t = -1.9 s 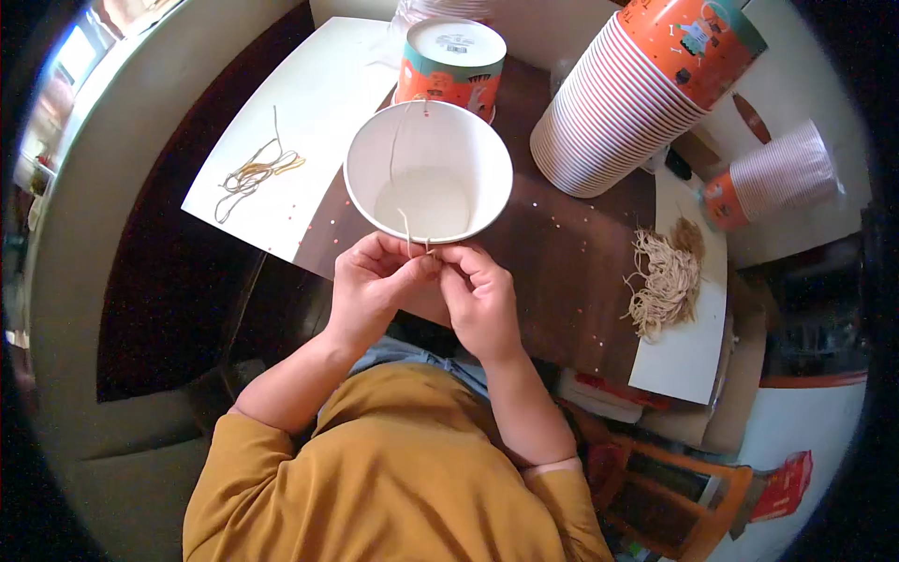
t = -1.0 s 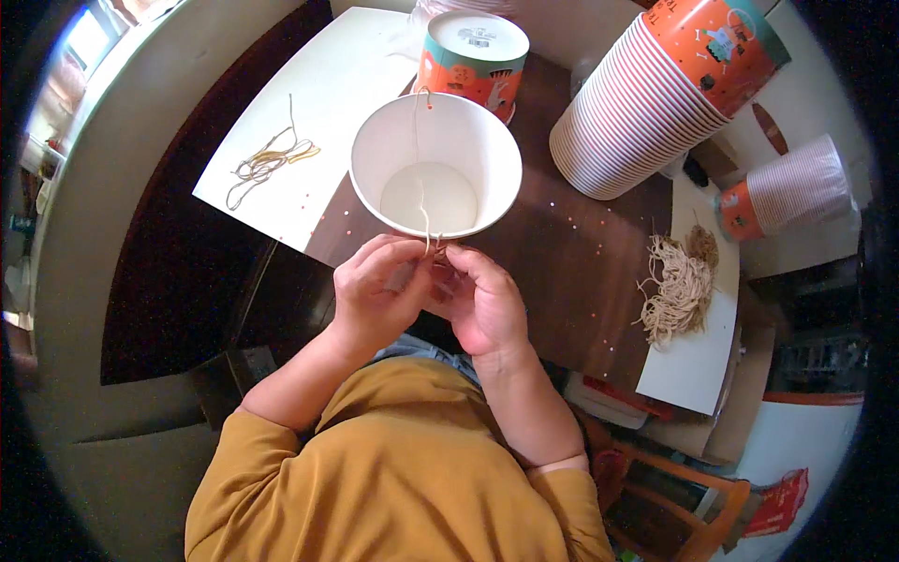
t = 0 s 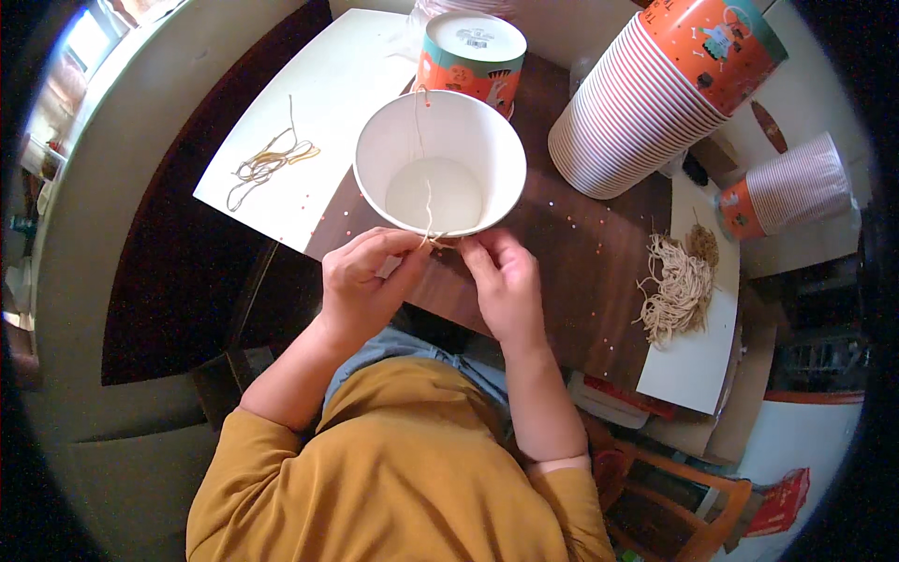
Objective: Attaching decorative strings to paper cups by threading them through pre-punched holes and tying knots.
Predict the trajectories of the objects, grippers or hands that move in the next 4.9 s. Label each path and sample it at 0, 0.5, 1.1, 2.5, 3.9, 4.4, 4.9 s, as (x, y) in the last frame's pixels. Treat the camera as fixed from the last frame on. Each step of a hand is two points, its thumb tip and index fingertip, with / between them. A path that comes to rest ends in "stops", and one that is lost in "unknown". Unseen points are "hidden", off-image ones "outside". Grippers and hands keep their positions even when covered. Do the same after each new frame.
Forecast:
orange and teal paper cup: (440, 164) (441, 159) (440, 157) (437, 165) (463, 69) (471, 54) (471, 54)
beige twine string: (428, 192) (422, 186) (424, 184) (436, 163) hidden hidden hidden
left hand: (423, 250)/(419, 242) (422, 237)/(419, 230) (423, 235)/(421, 227) (397, 235)/(383, 253) (463, 112)/(438, 56) (661, 117)/(605, 20) (692, 110)/(641, 19)
right hand: (466, 241)/(461, 237) (463, 246)/(463, 238) (454, 243)/(454, 233) (477, 204)/(504, 144) (496, 112)/(517, 84) (734, 30)/(759, 26) unknown

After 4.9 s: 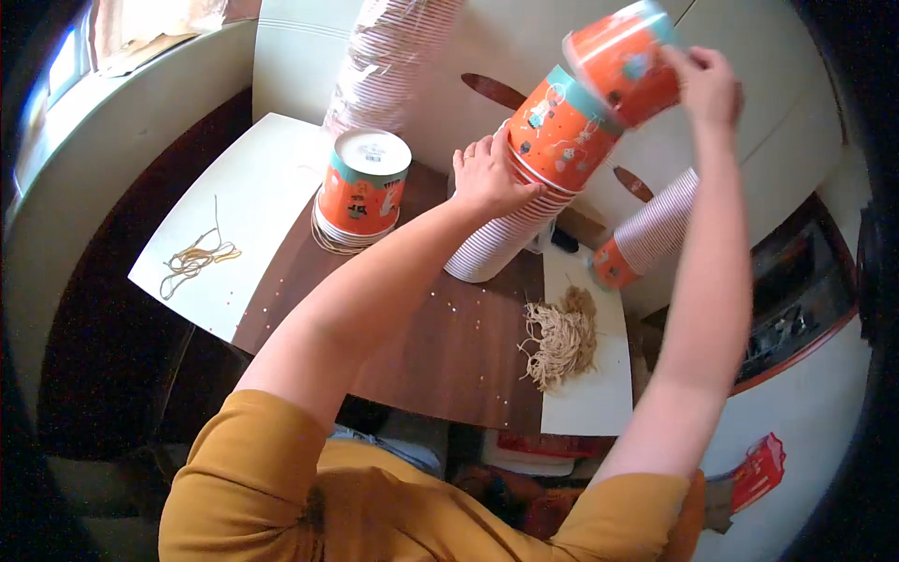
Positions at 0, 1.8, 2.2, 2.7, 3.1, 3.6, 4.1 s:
orange and teal paper cup: (625, 63) (406, 330) stops
beige twine string: hidden (544, 252) (526, 272) (488, 271) (474, 284) (422, 315) (423, 319)
left hand: (548, 194)/(508, 126) (480, 250)/(485, 215) (476, 289)/(478, 259) (478, 285)/(480, 276) (437, 299)/(429, 298) (409, 323)/(406, 313) (411, 321)/(412, 328)
right hand: (671, 53)/(698, 57) (540, 218)/(529, 235) (490, 218)/(480, 234) (477, 224)/(465, 243) (494, 288)/(499, 272) (424, 322)/(425, 305) (429, 321)/(433, 308)

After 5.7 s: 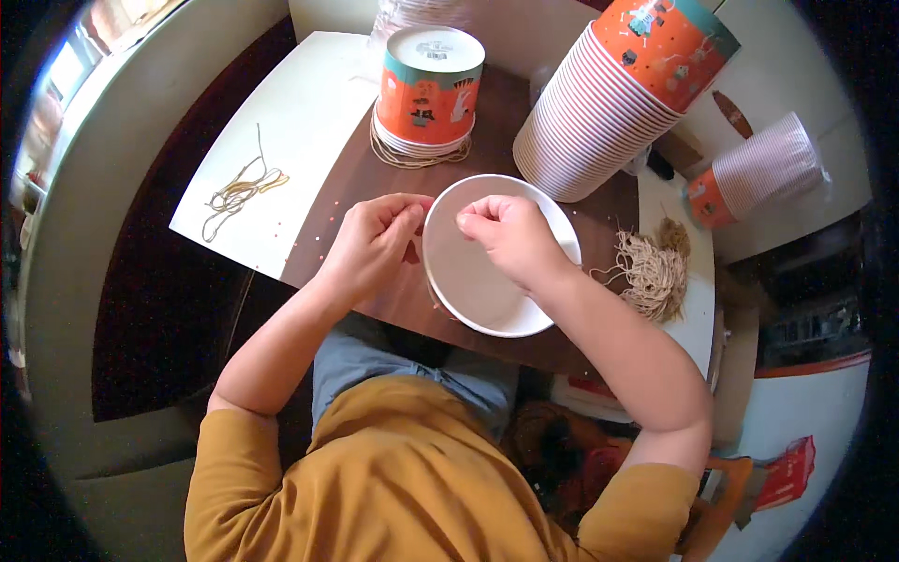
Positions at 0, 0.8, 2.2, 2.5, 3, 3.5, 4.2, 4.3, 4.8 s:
orange and teal paper cup: (494, 263) (493, 262) (501, 238) (492, 210) (488, 215) (488, 217) stops
beige twine string: (597, 271) (576, 264) (463, 249) (482, 299) (459, 273) (450, 349) stops
left hand: (423, 208)/(435, 210) (425, 214)/(432, 202) (402, 241)/(404, 244) (413, 247)/(419, 258) (447, 295)/(456, 279) (441, 301)/(453, 291) stops
right hand: (459, 218)/(459, 225) (445, 211)/(443, 223) (472, 340)/(498, 245) (494, 284)/(504, 262) (432, 325)/(429, 315) (468, 300)/(467, 282) (469, 306)/(459, 278) (473, 305)/(468, 288) (482, 305)/(472, 277)

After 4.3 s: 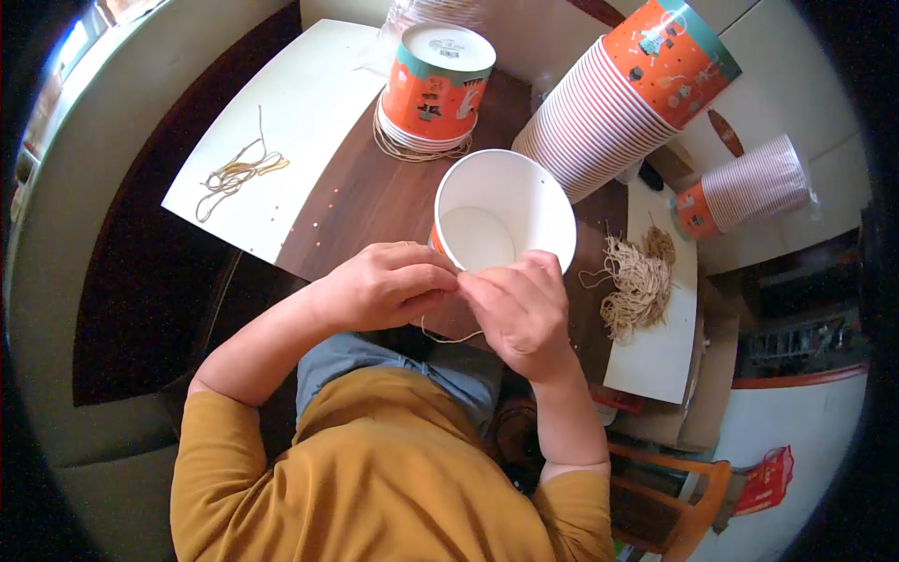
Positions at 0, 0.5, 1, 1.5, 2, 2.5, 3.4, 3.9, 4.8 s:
orange and teal paper cup: (503, 215) (502, 213) (503, 220) (503, 219) (486, 203) (441, 180) (440, 175) (445, 177) (448, 178)
beige twine string: (447, 340) (448, 338) (462, 289) (469, 290) (451, 266) (430, 257) (434, 248) stops
left hand: (440, 299)/(450, 284) (444, 297)/(454, 286) (464, 319)/(452, 268) (451, 286)/(452, 271) (439, 273)/(428, 256) (421, 263)/(404, 245) (422, 265)/(424, 252) (427, 266)/(417, 256) (418, 260)/(414, 252)
right hand: (473, 295)/(469, 277) (482, 295)/(474, 267) (464, 301)/(467, 293) (481, 301)/(487, 296) (459, 280)/(460, 268) (437, 266)/(425, 257) (448, 253)/(435, 247) (448, 245)/(434, 242) (458, 251)/(445, 245)

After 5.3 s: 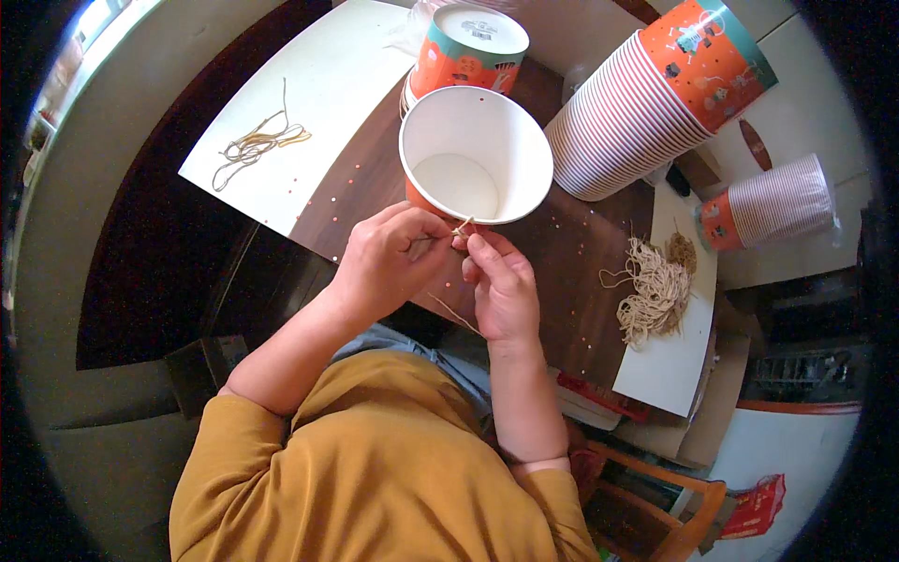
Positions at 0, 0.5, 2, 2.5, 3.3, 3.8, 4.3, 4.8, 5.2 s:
orange and teal paper cup: (475, 157) (478, 153) (482, 159) (479, 160) (480, 160) (478, 160) (473, 158) (480, 162) (511, 177)
beige twine string: (449, 306) (449, 308) (446, 305) (441, 303) (439, 298) (445, 307) (453, 250) (485, 285) (512, 292)
left hand: (442, 243)/(437, 234) (456, 246)/(454, 222) (455, 234)/(452, 232) (450, 234)/(448, 239) (441, 237)/(440, 252) (444, 250)/(443, 261) (438, 280)/(437, 286) (458, 341)/(460, 343) (458, 358)/(460, 342)
right hand: (474, 235)/(464, 230) (471, 237)/(463, 233) (465, 246)/(473, 237) (470, 245)/(475, 238) (473, 247)/(478, 240) (477, 251)/(487, 235) (451, 256)/(455, 241) (501, 239)/(503, 230) (565, 251)/(568, 245)

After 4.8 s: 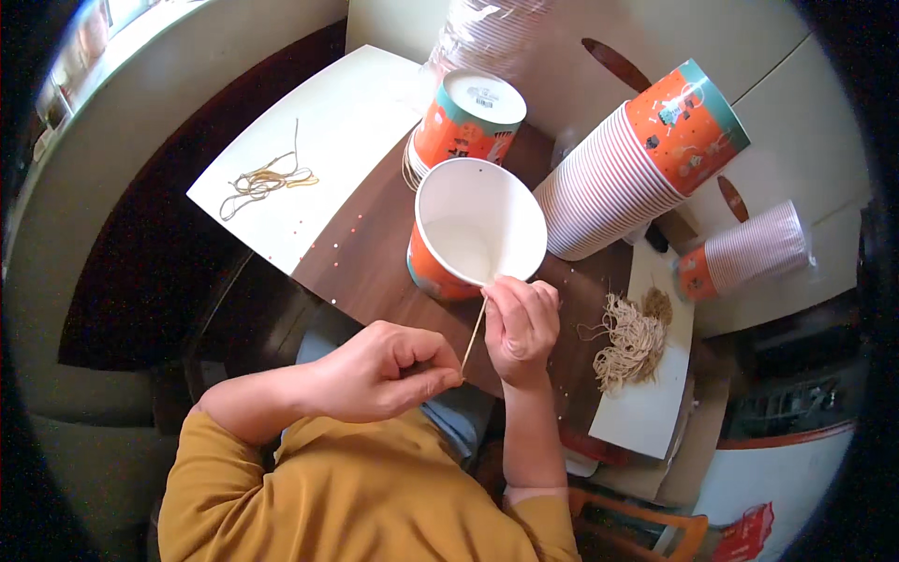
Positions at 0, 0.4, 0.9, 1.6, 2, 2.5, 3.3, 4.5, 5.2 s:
orange and teal paper cup: (478, 228) (502, 240) (516, 245) (516, 245) (516, 245) (516, 245) (516, 245) (508, 286) (508, 287)
beige twine string: (473, 334) (496, 341) (489, 323) (480, 326) (510, 299) (502, 303) (500, 298) (468, 256) (460, 255)
left hand: (450, 382)/(450, 384) (448, 397)/(448, 384) (454, 327)/(447, 336) (497, 309)/(479, 331) (417, 256)/(407, 251) (473, 325)/(470, 302) (480, 293)/(482, 283) (438, 252)/(444, 242) (440, 251)/(442, 243)
right hand: (488, 294)/(491, 286) (546, 306)/(548, 300) (521, 333)/(515, 341) (490, 316)/(484, 266) (525, 301)/(517, 298) (527, 297)/(518, 301) (513, 296)/(509, 285) (470, 257)/(468, 261) (466, 259)/(465, 263)

